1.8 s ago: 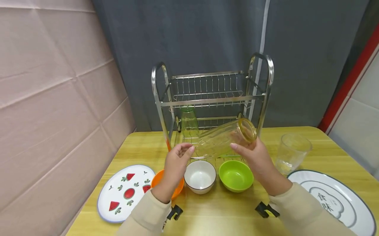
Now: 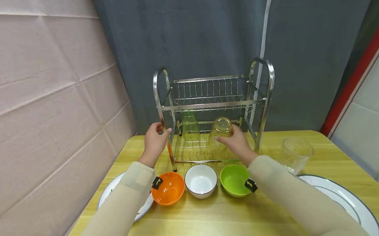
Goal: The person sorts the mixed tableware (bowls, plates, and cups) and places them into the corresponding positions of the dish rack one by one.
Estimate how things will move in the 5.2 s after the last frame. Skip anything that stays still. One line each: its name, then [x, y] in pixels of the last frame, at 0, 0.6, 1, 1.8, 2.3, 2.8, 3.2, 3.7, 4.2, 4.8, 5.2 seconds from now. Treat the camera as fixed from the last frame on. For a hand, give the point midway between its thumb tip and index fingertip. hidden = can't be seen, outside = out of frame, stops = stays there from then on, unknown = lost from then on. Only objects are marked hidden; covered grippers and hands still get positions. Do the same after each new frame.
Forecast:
yellow translucent cup: [220, 136] [215, 138] [212, 139] [211, 139] [211, 139] [210, 136] [210, 133] [210, 130] [210, 127] [208, 125] [209, 124]
right hand: [222, 132] [216, 134] [214, 134] [216, 134] [216, 139] [212, 138] [211, 135] [211, 132] [214, 131] stops

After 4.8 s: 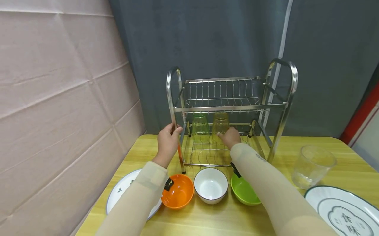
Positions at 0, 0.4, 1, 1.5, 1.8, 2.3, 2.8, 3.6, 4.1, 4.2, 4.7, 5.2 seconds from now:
left hand: [181, 127] [181, 127] [181, 128] [181, 128] [181, 128] [180, 127] [178, 129] [174, 139] [177, 150] [179, 152] [190, 161] [203, 174]
right hand: [225, 132] [226, 132] [226, 131] [226, 131] [226, 131] [227, 132] [234, 135] [267, 146] [299, 141] [304, 141] [324, 140] [332, 145]

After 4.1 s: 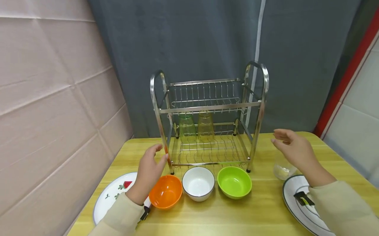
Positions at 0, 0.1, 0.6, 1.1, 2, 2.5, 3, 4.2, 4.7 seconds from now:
clear colorless cup: [286, 163] [286, 163] [286, 163] [286, 163] [286, 163] [286, 161] [286, 160] [266, 164] [251, 165]
left hand: [165, 151] [166, 153] [177, 161] [190, 172] [204, 181] [205, 182] [204, 182] [210, 177] [227, 175]
right hand: [274, 135] [279, 134] [295, 133] [302, 137] unknown

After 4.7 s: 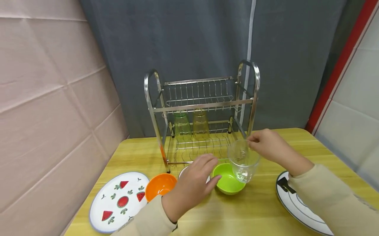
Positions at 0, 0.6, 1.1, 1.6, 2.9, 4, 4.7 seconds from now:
clear colorless cup: [244, 161] [230, 162] [225, 162] [221, 163] [212, 158] [205, 149] [205, 147]
left hand: [221, 171] [235, 176] [233, 179] [224, 181] [201, 165] [186, 156] [187, 156]
right hand: [248, 145] [233, 150] [229, 152] [225, 151] [238, 146] [224, 158] [218, 152]

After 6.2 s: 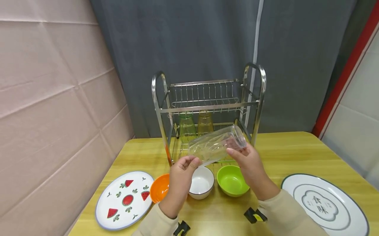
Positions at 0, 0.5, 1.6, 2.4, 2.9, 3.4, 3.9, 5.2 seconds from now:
clear colorless cup: [217, 145] [220, 143] [228, 141] stops
left hand: [199, 160] [198, 161] [172, 148] [162, 137] [162, 133] [163, 129] [164, 129] [167, 131]
right hand: [230, 143] [233, 141] [238, 138] [237, 137] [234, 137] stops

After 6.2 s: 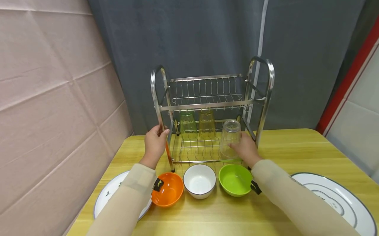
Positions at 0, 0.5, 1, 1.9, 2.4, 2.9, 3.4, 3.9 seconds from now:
clear colorless cup: [230, 138] [231, 136] [230, 134] [229, 129] [229, 126] [227, 125] stops
right hand: [235, 139] [236, 135] [234, 132] [233, 128] [232, 129] [229, 129] [231, 124] [230, 122]

